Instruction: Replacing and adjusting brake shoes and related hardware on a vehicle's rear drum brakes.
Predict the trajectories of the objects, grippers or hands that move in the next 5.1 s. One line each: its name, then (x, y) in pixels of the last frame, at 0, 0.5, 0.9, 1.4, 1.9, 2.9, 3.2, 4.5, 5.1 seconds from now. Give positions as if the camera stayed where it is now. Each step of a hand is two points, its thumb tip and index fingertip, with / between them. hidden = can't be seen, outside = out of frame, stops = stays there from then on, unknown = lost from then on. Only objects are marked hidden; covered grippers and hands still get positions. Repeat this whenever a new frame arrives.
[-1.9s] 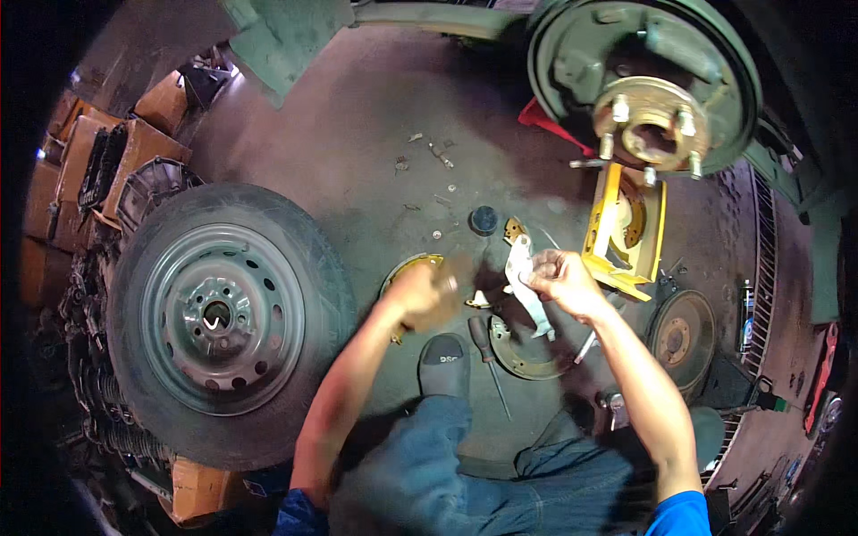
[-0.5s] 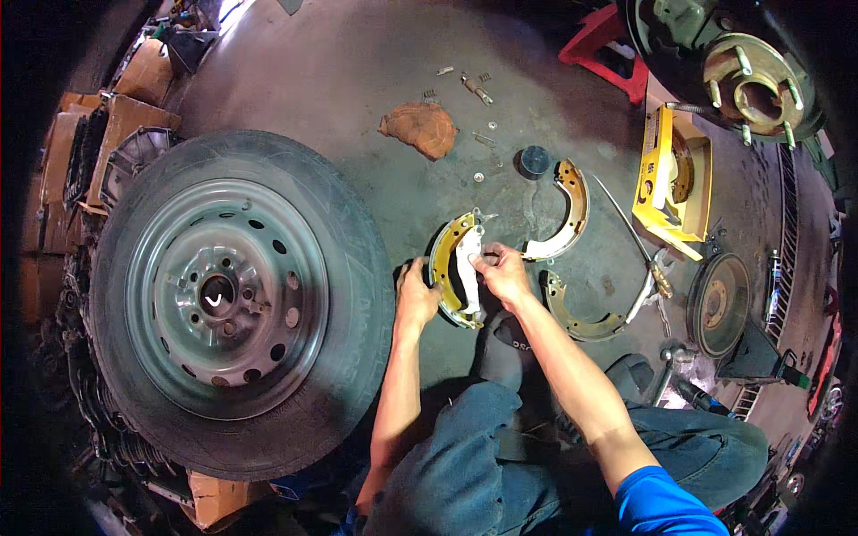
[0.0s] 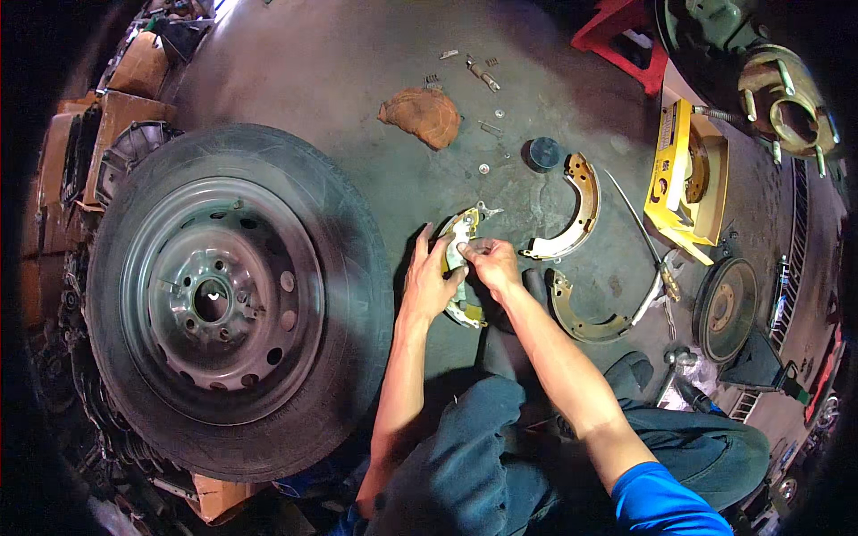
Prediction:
silver parking brake lever: (457, 267) (464, 251) (465, 233) (478, 253) (486, 263) (480, 257) (485, 266) (490, 261) (490, 254)
yellow brake shoe with adjuster lever: (449, 241) (458, 238) (455, 228) (466, 248) (472, 254) (467, 257) (471, 253) (473, 255) (483, 249)
left hand: (462, 271)/(448, 233) (467, 273)/(454, 230) (470, 261)/(453, 227) (474, 273)/(469, 244) (484, 274)/(479, 252) (479, 274)/(483, 258) (479, 275)/(479, 254) (476, 273)/(480, 254) (472, 269)/(478, 252)
right hand: (459, 246)/(465, 245) (480, 260)/(491, 261) (564, 260)/(573, 262) (578, 258)/(584, 258) (506, 257)/(506, 250) (495, 255)/(498, 252) (494, 261)/(499, 252) (495, 268)/(494, 251) (586, 283)/(592, 272)

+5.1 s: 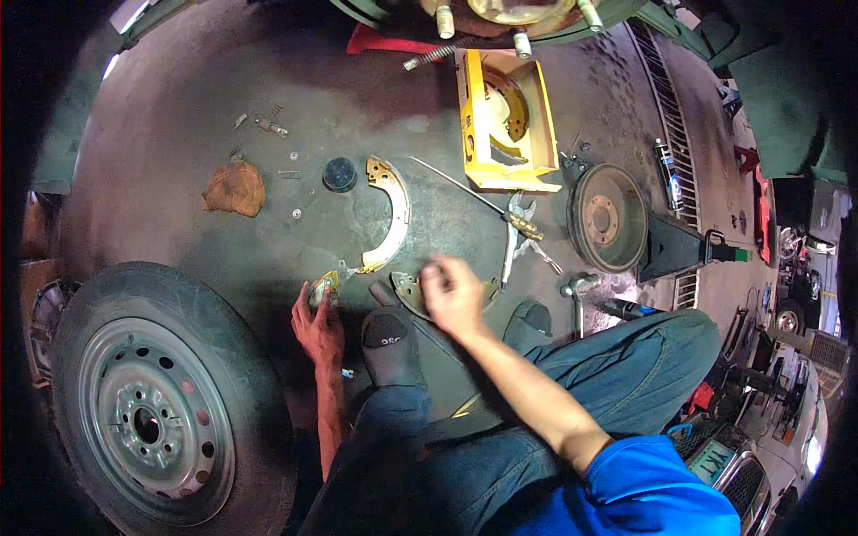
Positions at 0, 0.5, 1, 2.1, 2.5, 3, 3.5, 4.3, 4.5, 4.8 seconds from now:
silver parking brake lever: (319, 292) (306, 295) (292, 312) (292, 312) (292, 312) (292, 312) (292, 312) (292, 312) (292, 312) (312, 305)
yellow brake shoe with adjuster lever: (315, 289) (303, 296) (288, 324) (288, 324) (288, 324) (288, 324) (288, 324) (288, 324) (288, 324) (304, 301)
silver locking pliers: (516, 236) (529, 239) (457, 315) (344, 338) (350, 335) (359, 325) (373, 324) (378, 313) (403, 318) (436, 341)
left hand: (330, 304)/(327, 287) (332, 299)/(324, 283) (405, 323)/(408, 306) (326, 316)/(330, 304) (334, 312)/(341, 301) (351, 305)/(355, 295) (378, 306)/(374, 290) (381, 293)/(389, 289) (377, 317)/(367, 303) (335, 322)/(300, 296)
right hand: (430, 271)/(432, 258) (528, 270)/(549, 249) (472, 348)/(480, 331) (414, 364)/(420, 347) (428, 357)/(427, 366) (430, 358)/(431, 373) (417, 351)/(425, 349) (387, 365)/(403, 277) (420, 359)/(403, 308) (462, 375)/(434, 346)

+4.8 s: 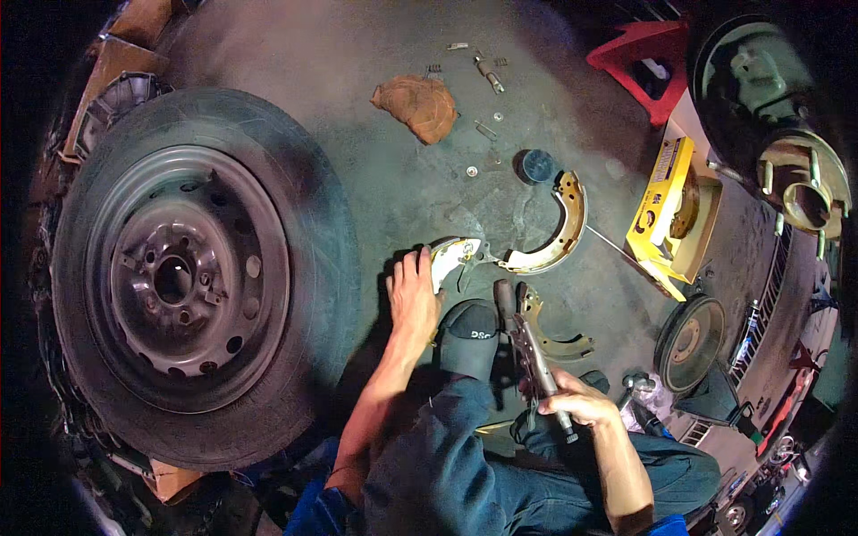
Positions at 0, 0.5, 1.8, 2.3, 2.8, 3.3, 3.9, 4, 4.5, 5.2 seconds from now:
silver parking brake lever: (442, 267) (456, 256) (452, 252) (442, 254) stops
silver locking pliers: (538, 368) (503, 364) (478, 317) (466, 309) (466, 309) (462, 306) (471, 306) (471, 309) (480, 311) (476, 305)
left hand: (438, 289)/(424, 246) (452, 275)/(454, 246) (451, 259)/(447, 250) (451, 256)/(476, 271) (456, 259)/(479, 271) (454, 256)/(480, 266) (456, 259)/(485, 281) (456, 263)/(480, 286) (469, 273)/(493, 286) (467, 271)/(494, 283)
right hand: (541, 410)/(524, 368) (500, 402)/(510, 354) (470, 349)/(489, 320) (459, 330)/(481, 301) (460, 325)/(478, 312) (455, 319)/(473, 318) (462, 345)/(513, 304) (469, 353)/(512, 315) (485, 358)/(509, 334) (475, 353)/(503, 334)

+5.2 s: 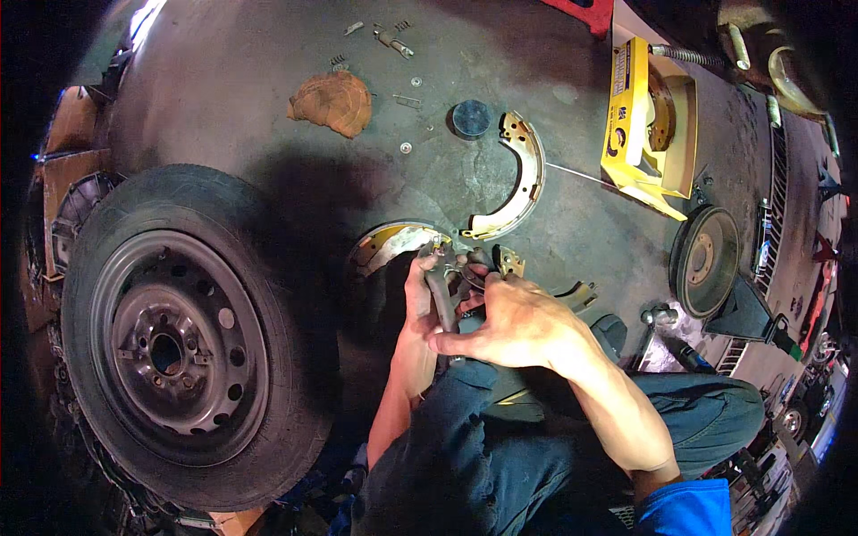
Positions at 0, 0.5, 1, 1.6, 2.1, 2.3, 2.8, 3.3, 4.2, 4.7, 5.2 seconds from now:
silver locking pliers: (442, 289) (447, 289) (453, 286) (452, 288) (454, 288) (456, 289) (458, 295) (458, 294) (468, 275) (467, 269) (462, 274)
left hand: (429, 254)/(463, 257) (427, 253)/(460, 255) (430, 247)/(462, 250) (438, 250)/(472, 257) (471, 267)/(483, 262) (470, 268)/(480, 260) (471, 274)/(480, 271) (472, 278)/(487, 269) (478, 257)/(496, 244) (478, 253)/(497, 235) (478, 256)/(490, 246)
right hand: (439, 350)/(478, 313) (456, 351)/(495, 304) (466, 336)/(503, 307) (459, 334)/(486, 311) (456, 351)/(499, 312) (464, 356)/(493, 324) (473, 365)/(497, 328) (474, 371)/(500, 311) (501, 341)/(509, 300) (505, 328)/(511, 292) (500, 335)/(509, 294)

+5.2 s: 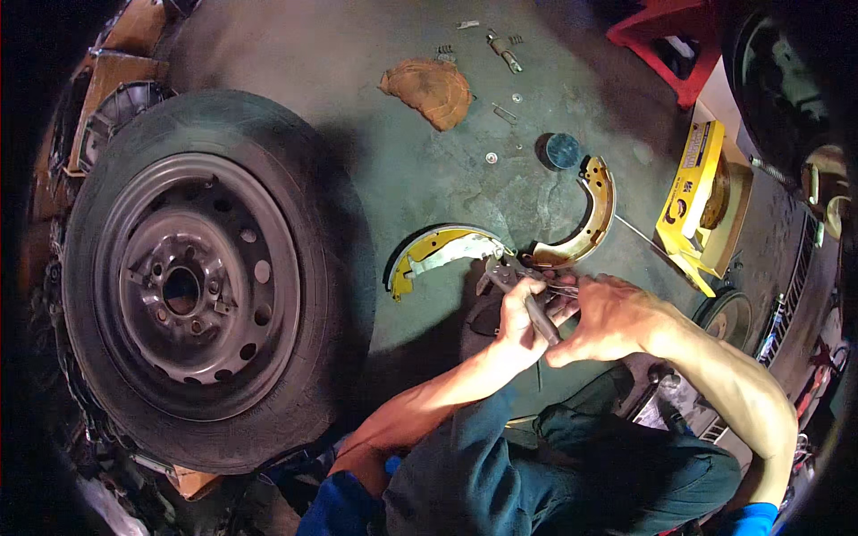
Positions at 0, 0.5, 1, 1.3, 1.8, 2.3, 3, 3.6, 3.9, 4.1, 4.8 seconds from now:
left hand: (539, 281)/(550, 274) (531, 274)/(549, 270) (553, 283)/(569, 274) (550, 316)/(565, 291) (545, 330)/(560, 289) (547, 328)/(559, 289) (550, 324)/(564, 288) (546, 320)/(562, 290) (544, 321)/(561, 290) (541, 320)/(558, 291) (537, 319)/(556, 295)
right hand: (557, 362)/(565, 324) (552, 360)/(590, 331) (562, 371)/(600, 319) (556, 392)/(599, 311) (549, 379)/(594, 308) (553, 375)/(593, 304) (560, 371)/(594, 303) (554, 373)/(593, 305) (551, 373)/(593, 303) (548, 374)/(590, 304) (542, 376)/(582, 312)

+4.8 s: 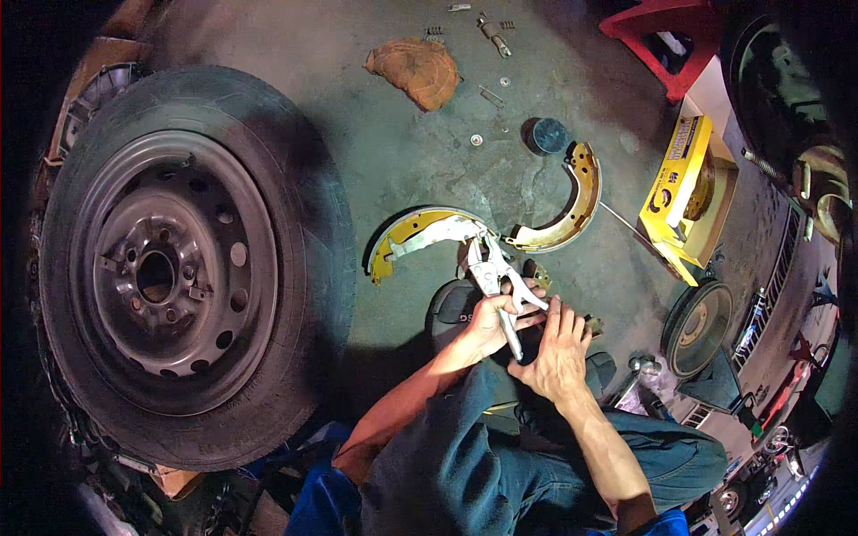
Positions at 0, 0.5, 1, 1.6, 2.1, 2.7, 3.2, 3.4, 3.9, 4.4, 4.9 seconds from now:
silver locking pliers: (495, 281) (497, 280) (497, 280) (495, 281) (496, 283) (500, 288) (492, 304) (489, 295) (498, 298) (507, 291) (508, 286)
left hand: (514, 306)/(532, 281) (514, 308)/(534, 281) (513, 307)/(532, 284) (516, 292)/(528, 286) (518, 284)/(526, 285) (523, 280)/(522, 289) (515, 324)/(525, 301) (512, 313)/(511, 281) (515, 306)/(521, 296) (522, 296)/(541, 277) (515, 282)/(541, 273)
right hand: (520, 363)/(560, 299) (521, 361)/(564, 295) (519, 362)/(559, 299) (513, 363)/(553, 303) (511, 363)/(548, 306) (509, 357)/(531, 329) (490, 374)/(497, 359) (488, 373)/(496, 353) (531, 370)/(547, 330) (557, 352)/(563, 321) (519, 367)/(573, 310)

